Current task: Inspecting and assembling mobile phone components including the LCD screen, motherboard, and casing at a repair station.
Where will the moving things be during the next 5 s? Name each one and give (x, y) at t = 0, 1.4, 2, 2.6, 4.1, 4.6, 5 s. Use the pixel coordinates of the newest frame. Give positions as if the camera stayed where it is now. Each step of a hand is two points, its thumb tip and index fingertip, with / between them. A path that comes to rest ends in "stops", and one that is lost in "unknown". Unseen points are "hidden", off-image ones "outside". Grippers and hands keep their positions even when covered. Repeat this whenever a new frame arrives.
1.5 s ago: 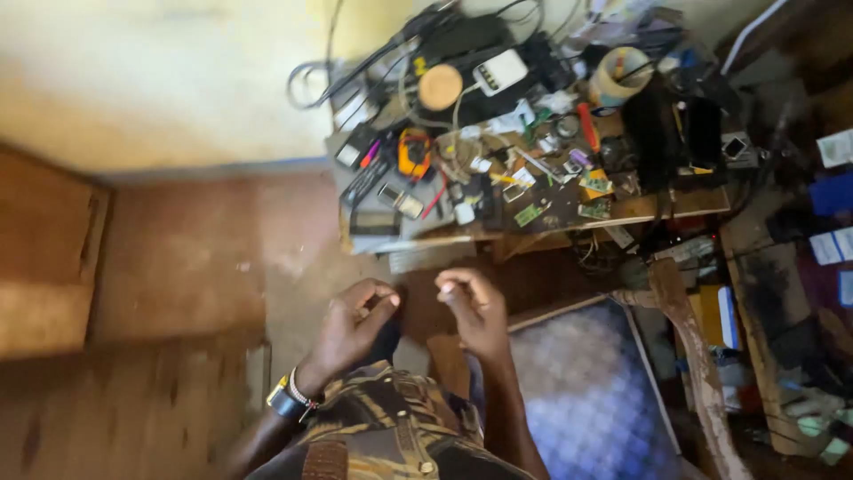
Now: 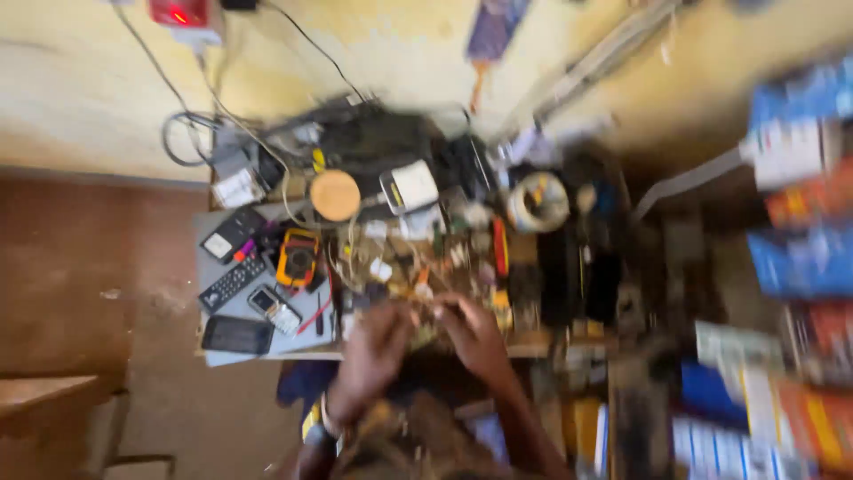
small white-framed LCD screen: (409, 300) (409, 300) (412, 307) (424, 368) outside stops
left hand: (408, 322)/(413, 317) (414, 451)/(417, 449) (395, 450)/(398, 447) (419, 446)/(421, 440) outside outside outside
right hand: (440, 310)/(433, 307) (419, 315)/(408, 301) (415, 318)/(401, 299) (424, 385)/(421, 366) outside outside outside

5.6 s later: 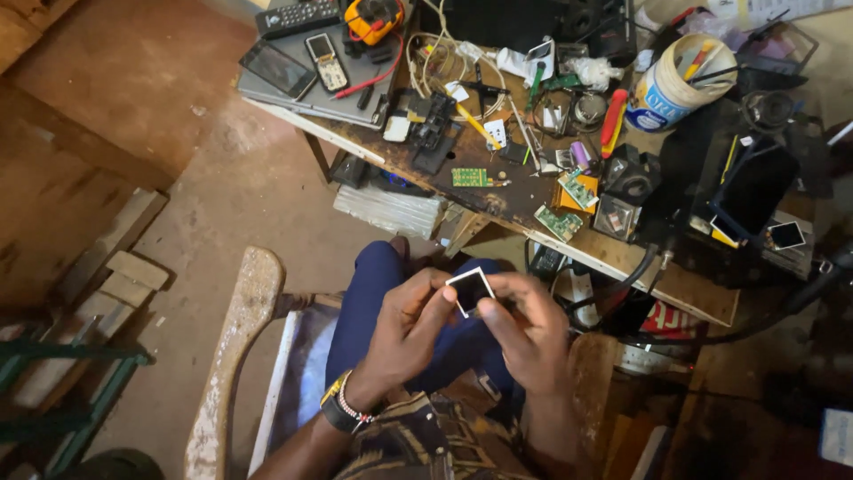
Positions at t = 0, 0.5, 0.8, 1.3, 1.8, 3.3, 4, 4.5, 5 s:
small white-framed LCD screen: (471, 291) (446, 282) (433, 273) (453, 254) (469, 251) (495, 226) (482, 276) (489, 299) (469, 281)
black phone front casing with keypad: (400, 119) (400, 119) (400, 119) (400, 119) (397, 113) (464, 255) (449, 279) (447, 294) (447, 296)
left hand: (453, 286)/(465, 296) (439, 284)/(441, 288) (428, 272)/(433, 276) (403, 194)/(402, 183) (393, 151)/(396, 132) (458, 306)/(471, 288) (444, 299)/(436, 287) (447, 310)/(442, 275) (451, 318)/(441, 276)
right hand: (482, 302)/(484, 281) (465, 288)/(461, 281) (447, 282)/(444, 275) (461, 258)/(457, 256) (476, 255)/(472, 253) (498, 224)/(491, 228) (472, 274)/(486, 278) (464, 292)/(485, 276) (471, 302)/(470, 268)

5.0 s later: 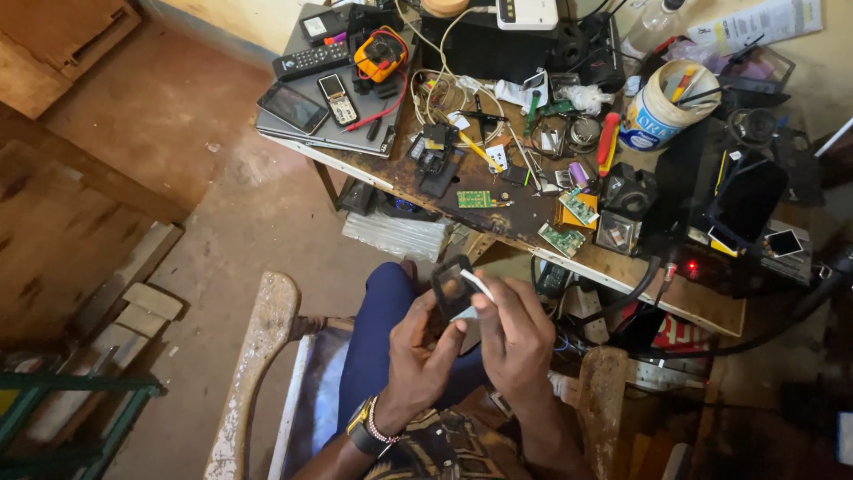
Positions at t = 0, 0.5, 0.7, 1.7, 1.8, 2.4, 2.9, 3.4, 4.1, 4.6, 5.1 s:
small white-framed LCD screen: (477, 285) (462, 289) (463, 293) (482, 288) (477, 292) (476, 300) (478, 302) (479, 303) (477, 300) (481, 312) (481, 317)
black phone front casing with keypad: (457, 300) (458, 299) (460, 301) (476, 316) (469, 320) (472, 330) (472, 330) (473, 328) (472, 326) (473, 339) (472, 343)
left hand: (461, 322)/(451, 283) (465, 329)/(453, 288) (464, 330)/(459, 291) (449, 330)/(445, 292) (451, 324)/(449, 293) (452, 330)/(467, 318) (451, 328)/(466, 317) (455, 326)/(468, 318) (455, 323)/(470, 296) (458, 331)/(474, 309) (458, 334)/(472, 316)
right hand: (479, 303)/(477, 274) (474, 316)/(474, 268) (468, 315)/(477, 274) (505, 305)/(485, 301) (501, 309)/(477, 291) (505, 315)/(475, 295) (505, 316)/(480, 296) (508, 316)/(484, 300) (510, 314)/(474, 303) (515, 325)/(479, 304) (506, 332)/(480, 312)

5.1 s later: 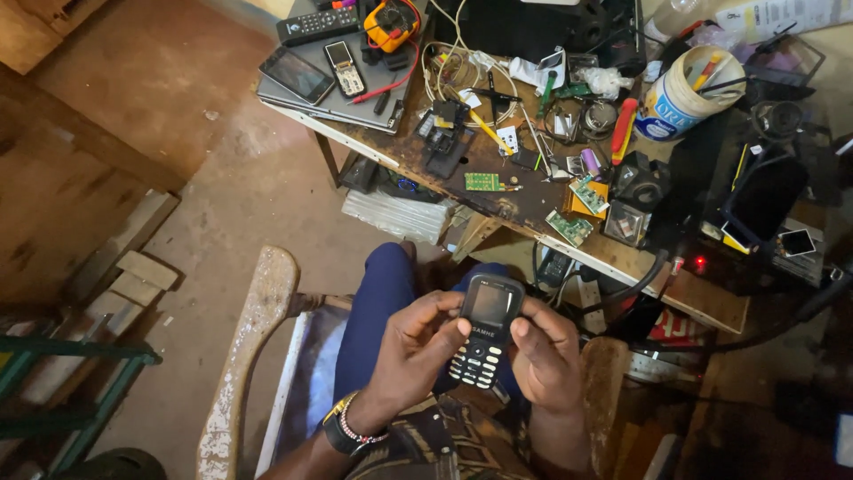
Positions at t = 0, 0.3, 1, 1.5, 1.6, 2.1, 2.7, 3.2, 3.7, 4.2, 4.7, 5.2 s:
left hand: (468, 321)/(483, 303) (467, 321)/(480, 311) (458, 308)/(471, 301) (463, 305)/(474, 308) (462, 305)/(472, 310) (455, 302)/(473, 302) (462, 308)/(476, 306) (464, 312)/(476, 308) (463, 316)/(471, 319) (470, 325)/(465, 334) (460, 336)/(460, 342) (461, 340)/(465, 346)
right hand: (517, 321)/(490, 299) (517, 319)/(487, 300) (515, 312)/(483, 302) (502, 324)/(494, 288) (506, 325)/(495, 284) (509, 324)/(492, 285) (511, 329)/(501, 300) (521, 325)/(497, 303) (515, 329)/(503, 302) (505, 323)/(485, 313) (515, 329)/(487, 327) (522, 336)/(492, 327)

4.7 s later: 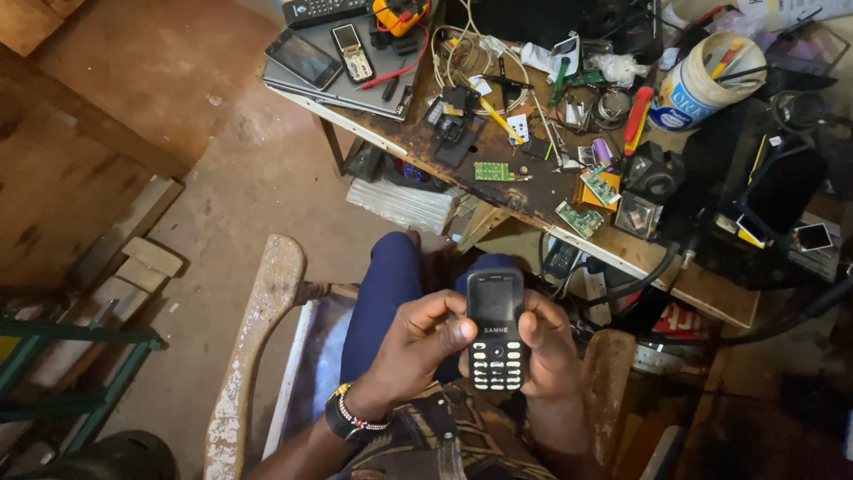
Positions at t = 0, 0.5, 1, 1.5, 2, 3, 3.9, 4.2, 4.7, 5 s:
small white-framed LCD screen: (494, 299) (499, 305) (499, 307) (497, 306) (494, 308) (496, 318) (481, 285) (485, 276) (499, 290) (500, 323)
black phone front casing with keypad: (496, 329) (499, 336) (498, 338) (496, 335) (493, 335) (501, 345) (475, 307) (461, 288) (399, 306) (423, 317)
left hand: (474, 328)/(473, 334) (474, 332)/(477, 337) (476, 327)/(480, 337) (476, 324)/(479, 337) (475, 312)/(471, 326) (474, 314)/(472, 334) (497, 335)/(458, 248) (472, 320)/(461, 255) (449, 317)/(437, 288) (466, 330)/(468, 297)
right hand: (529, 321)/(499, 318) (535, 328)/(504, 318) (531, 330)/(497, 316) (529, 327)/(500, 305) (519, 311)/(518, 322) (534, 325)/(502, 316) (503, 300)/(489, 284) (483, 302)/(485, 280) (527, 299)/(520, 267) (526, 341)/(536, 302)

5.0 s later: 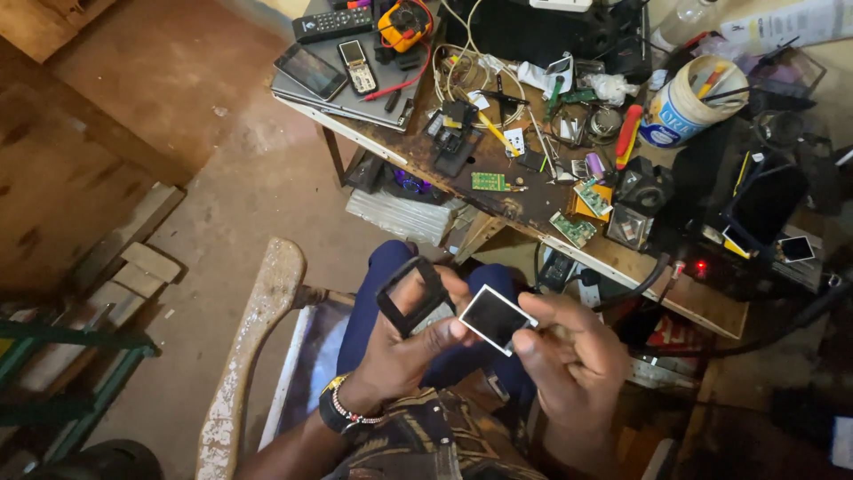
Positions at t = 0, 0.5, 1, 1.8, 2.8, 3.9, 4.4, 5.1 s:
small white-framed LCD screen: (496, 319) (493, 322) (489, 321) (487, 316) (474, 304) (478, 305) (465, 313) (481, 311)
black phone front casing with keypad: (422, 311) (423, 313) (422, 348) (422, 318) (429, 327) (417, 309) (431, 309) (424, 313)
left hand: (464, 323)/(465, 293) (462, 321)/(467, 304) (457, 332)/(465, 313) (462, 318)/(470, 292) (454, 319)/(461, 291) (455, 307)/(457, 284) (478, 325)/(460, 288) (466, 318)/(461, 302)
right hand: (521, 337)/(530, 300) (517, 340)/(524, 308) (484, 332)/(504, 303) (521, 316)/(509, 294) (477, 305)/(486, 285) (513, 311)/(498, 300) (498, 321)/(487, 313) (517, 315)/(502, 308)

